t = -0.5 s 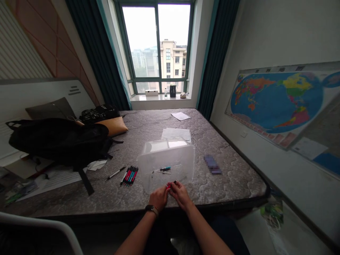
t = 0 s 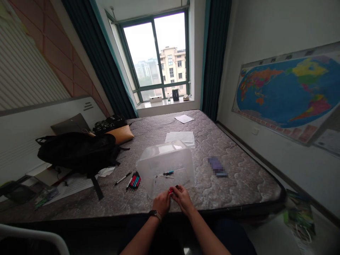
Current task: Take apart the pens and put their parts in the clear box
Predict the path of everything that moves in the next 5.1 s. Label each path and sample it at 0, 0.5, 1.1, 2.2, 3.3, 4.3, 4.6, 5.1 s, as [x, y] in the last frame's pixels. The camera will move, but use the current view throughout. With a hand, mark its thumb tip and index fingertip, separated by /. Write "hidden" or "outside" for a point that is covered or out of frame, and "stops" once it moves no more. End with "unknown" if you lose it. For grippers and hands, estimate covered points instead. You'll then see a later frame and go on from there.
red pen with black grip: [172, 191] [170, 192] [170, 185] [175, 184] [177, 187] [177, 189] [175, 187] [169, 188]
left hand: [169, 194]/[171, 193] [170, 195]/[172, 197] [174, 190]/[175, 195] [178, 189]/[180, 195] [179, 189]/[183, 195] [180, 191]/[183, 193] [177, 185]/[180, 187] [171, 186]/[172, 188]
right hand: [175, 188]/[175, 188] [175, 189]/[173, 188] [169, 182]/[169, 183] [176, 182]/[174, 183] [176, 182]/[175, 183] [177, 181]/[175, 183] [180, 175]/[176, 178] [172, 172]/[172, 171]

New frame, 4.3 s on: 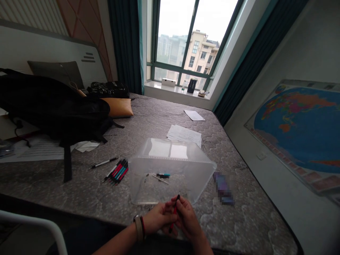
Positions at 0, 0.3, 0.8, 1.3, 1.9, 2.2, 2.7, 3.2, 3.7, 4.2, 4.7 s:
red pen with black grip: [175, 210] [172, 205] [164, 204] [159, 192] [156, 183] [156, 183] [158, 184] [161, 185] [162, 187] [161, 185] [160, 184]
left hand: [179, 217]/[181, 218] [178, 206]/[178, 205] [168, 204]/[169, 205] [160, 187]/[164, 188] [158, 182]/[157, 183] [158, 183]/[157, 182] [160, 184]/[158, 183] [164, 186]/[163, 184] stops
right hand: [178, 199]/[173, 199] [184, 191]/[175, 190] [170, 177]/[169, 175] [169, 174]/[170, 176] [169, 191]/[170, 189] [171, 191]/[170, 189] [170, 191]/[170, 189] [174, 186]/[170, 197] stops

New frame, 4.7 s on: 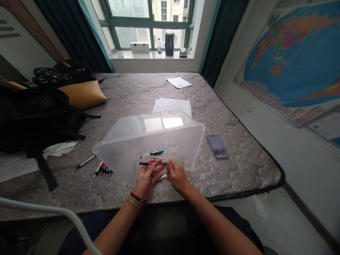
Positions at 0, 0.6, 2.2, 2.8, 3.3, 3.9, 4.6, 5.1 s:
red pen with black grip: [152, 164] [156, 164] [159, 178] [159, 173] [152, 178] [169, 176] [166, 172] [163, 171]
left hand: [158, 164]/[157, 161] [159, 165]/[159, 162] [162, 169]/[167, 177] [163, 170]/[168, 179] [154, 166]/[159, 171] [176, 175]/[176, 180] [171, 170]/[171, 174] [169, 171]/[169, 173]

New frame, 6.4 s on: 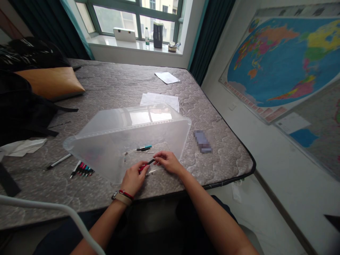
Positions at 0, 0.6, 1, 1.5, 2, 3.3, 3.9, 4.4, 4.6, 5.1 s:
red pen with black grip: [146, 166] [147, 166] [146, 166] [146, 167] [148, 166] [149, 174] [151, 170] [151, 164] stops
left hand: [149, 165]/[149, 164] [150, 167]/[151, 164] [149, 166]/[150, 164] [149, 164]/[150, 164] [152, 165]/[150, 163] [156, 169]/[151, 165] [155, 165]/[156, 165] [140, 159]/[152, 164] [140, 160]/[151, 168] [137, 160]/[151, 167]
right hand: [155, 159]/[154, 158] [155, 157]/[159, 167] [155, 159]/[155, 161] [155, 157]/[159, 166] [154, 156]/[151, 155] [153, 160]/[155, 162] [156, 156]/[154, 156] [161, 151]/[160, 152] [159, 152]/[158, 153] [159, 152]/[157, 153]

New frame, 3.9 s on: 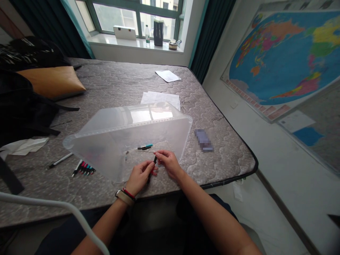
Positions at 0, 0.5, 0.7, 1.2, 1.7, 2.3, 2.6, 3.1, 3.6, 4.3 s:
red pen with black grip: [152, 169] [152, 162] [151, 164] [151, 163] [158, 164] [129, 198] [30, 193] [74, 163] [75, 163] [77, 162]
white pen with black grip: [60, 161] [60, 161] [60, 161] [60, 161] [60, 161] [60, 161] [60, 161] [60, 161] [66, 162] [74, 163]
left hand: [156, 164]/[157, 163] [142, 158]/[153, 163] [141, 159]/[152, 167] [138, 158]/[152, 166] [161, 172]/[162, 173] [121, 225]/[130, 214] [30, 216]/[36, 206] [74, 167]/[75, 163] unknown
right hand: [157, 155]/[156, 154] [162, 150]/[161, 150] [161, 151]/[159, 152] [160, 151]/[158, 152] [167, 149]/[164, 147] [155, 171]/[156, 160] stops

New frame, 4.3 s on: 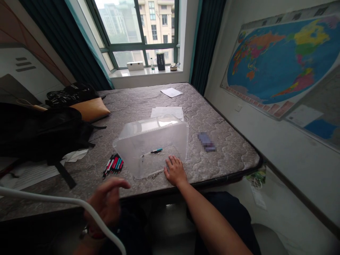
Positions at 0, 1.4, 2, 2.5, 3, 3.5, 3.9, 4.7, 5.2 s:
left hand: [121, 184]/[124, 176] [155, 160]/[155, 154] [156, 160]/[158, 156] [156, 157]/[158, 155] [158, 158]/[160, 157] [155, 158]/[157, 155] [154, 155]/[154, 151] [152, 158]/[155, 157] [152, 151]/[151, 150]
right hand: [166, 168]/[166, 160] [163, 170]/[164, 162] [163, 170]/[163, 162] [162, 170]/[163, 162] [162, 170]/[163, 162] [162, 170]/[163, 162] [162, 170]/[163, 161] [161, 150]/[158, 151] [154, 151]/[154, 150]

